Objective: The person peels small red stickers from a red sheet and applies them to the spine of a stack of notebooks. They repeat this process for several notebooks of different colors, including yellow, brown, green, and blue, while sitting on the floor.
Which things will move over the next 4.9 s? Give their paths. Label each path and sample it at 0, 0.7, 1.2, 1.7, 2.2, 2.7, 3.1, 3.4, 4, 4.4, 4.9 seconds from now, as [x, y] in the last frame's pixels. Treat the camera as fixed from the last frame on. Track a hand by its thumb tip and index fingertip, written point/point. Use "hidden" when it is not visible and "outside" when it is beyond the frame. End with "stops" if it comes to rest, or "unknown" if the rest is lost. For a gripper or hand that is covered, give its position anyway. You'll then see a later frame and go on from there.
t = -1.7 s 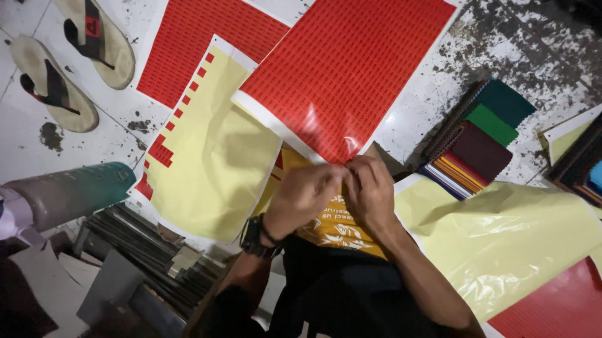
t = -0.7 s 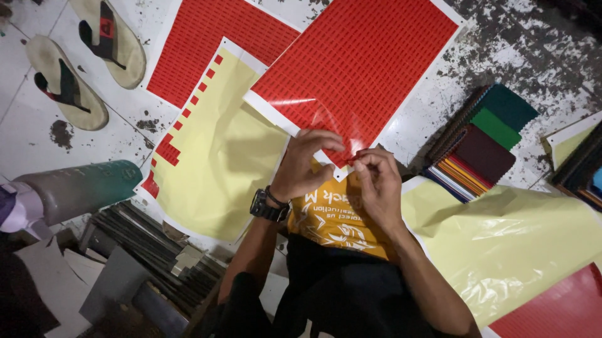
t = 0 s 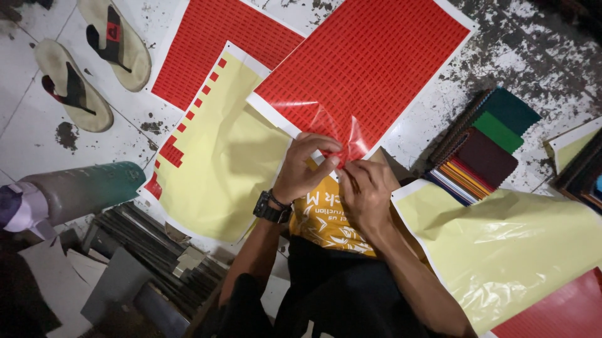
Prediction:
left hand: [340, 159]/[342, 150] [335, 156]/[328, 131] [333, 164]/[326, 128] [331, 160]/[320, 124] [328, 163]/[316, 126] [327, 167]/[320, 135] [331, 172]/[319, 134] [329, 163]/[314, 134] [322, 153]/[308, 131] [308, 144]/[295, 117] [288, 157]/[285, 120]
right hand: [340, 171]/[345, 166] [336, 169]/[350, 153] [332, 172]/[335, 170] [335, 166]/[345, 152] [333, 167]/[335, 166] [331, 163]/[338, 161] [331, 175]/[336, 166] [335, 170]/[338, 155] [328, 164]/[330, 163] [305, 183]/[317, 178] [326, 158]/[331, 153]

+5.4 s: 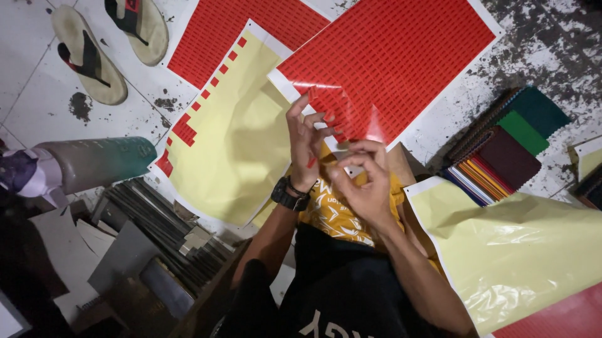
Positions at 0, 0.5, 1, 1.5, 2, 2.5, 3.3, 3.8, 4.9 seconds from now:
stack of multicolored fabric swatches: [506, 151] [506, 151] [506, 151] [506, 151] [509, 151] [511, 151] [533, 153] [515, 151] [529, 151]
small red sticker: hidden hidden hidden [578, 121] [536, 97] hidden hidden hidden hidden
small red sticker: hidden hidden hidden hidden hidden hidden [561, 102] [543, 101] hidden
small red sticker: [311, 162] [365, 188] [509, 214] hidden hidden hidden [519, 119] hidden [524, 107]
left hand: [303, 129]/[308, 100] [387, 131]/[405, 130] [572, 173]/[550, 194] [546, 116]/[554, 109] [526, 90]/[532, 92] [532, 92]/[547, 95] [541, 99]/[579, 89] [519, 92]/[540, 86] [542, 87]/[574, 79]
right hand: [332, 166]/[341, 162] [412, 172]/[425, 162] [564, 206]/[565, 201] [586, 131]/[576, 132] [543, 104]/[538, 105] [546, 110]/[562, 95] [557, 120]/[558, 115] [550, 110]/[544, 108] [527, 134]/[534, 125]

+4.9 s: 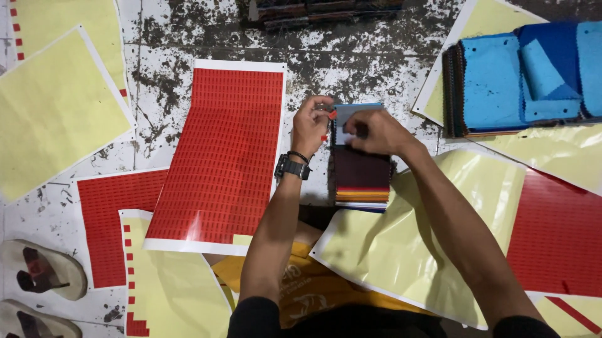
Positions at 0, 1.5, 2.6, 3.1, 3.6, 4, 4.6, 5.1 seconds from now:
small red sticker: hidden hidden hidden hidden hidden [320, 130] [345, 125] [343, 119]
left hand: [321, 118]/[332, 102] [317, 118]/[327, 109] [331, 121]/[344, 103] [326, 121]/[338, 118] [327, 125]/[333, 112] [317, 117]/[322, 103] [330, 105]/[333, 99] [328, 120]/[336, 118]
right hand: [353, 145]/[351, 135] [354, 115]/[357, 116] [354, 123]/[350, 124] [347, 119]/[346, 120] [357, 113]/[357, 110] [358, 138]/[358, 127] [351, 128]/[349, 129] [347, 116]/[346, 117]

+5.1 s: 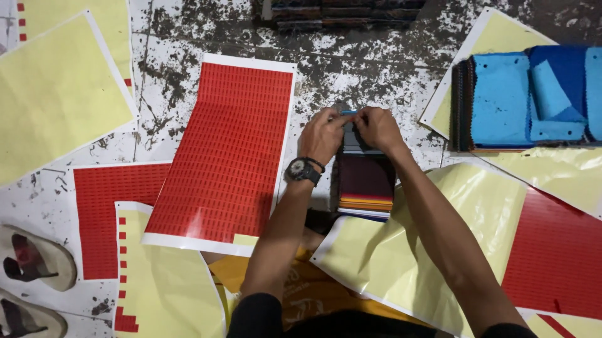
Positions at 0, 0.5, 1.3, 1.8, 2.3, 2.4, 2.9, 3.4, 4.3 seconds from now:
small red sticker: hidden hidden [339, 135] [365, 128] [352, 116] [350, 117] [352, 117] hidden hidden
left hand: [339, 122]/[347, 121] [337, 127]/[345, 118] [343, 107]/[349, 98] [358, 96]/[359, 96] [329, 122]/[338, 117] [334, 123]/[344, 118] [340, 125]/[347, 116] [348, 121]/[359, 117] [359, 142]/[356, 134]
right hand: [356, 120]/[355, 120] [368, 119]/[369, 115] [370, 139]/[362, 133] [364, 132]/[361, 132] [356, 119]/[358, 119] [357, 120]/[356, 121] [373, 120]/[371, 113] [376, 149]/[379, 141] [366, 155]/[379, 161]

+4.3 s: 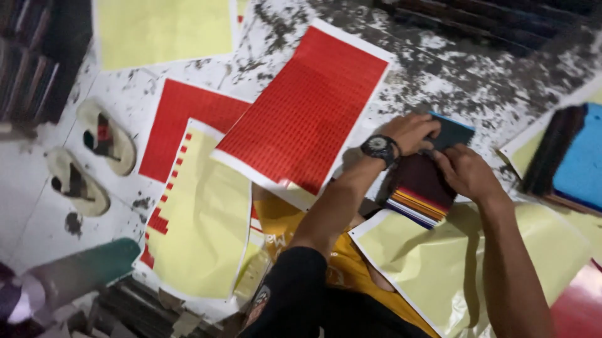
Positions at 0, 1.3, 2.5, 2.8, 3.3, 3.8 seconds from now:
stack of multicolored fabric swatches: [428, 172] [381, 175] stops
left hand: [430, 145]/[432, 135] [258, 199]/[249, 186] [257, 191]/[252, 190] [256, 197]/[243, 180] [243, 192]/[231, 183] [261, 197]/[240, 172]
right hand: [436, 157]/[445, 168] [272, 197]/[277, 191] [273, 191]/[277, 185] [266, 200]/[271, 192] [263, 191]/[272, 179] [265, 202]/[268, 191]

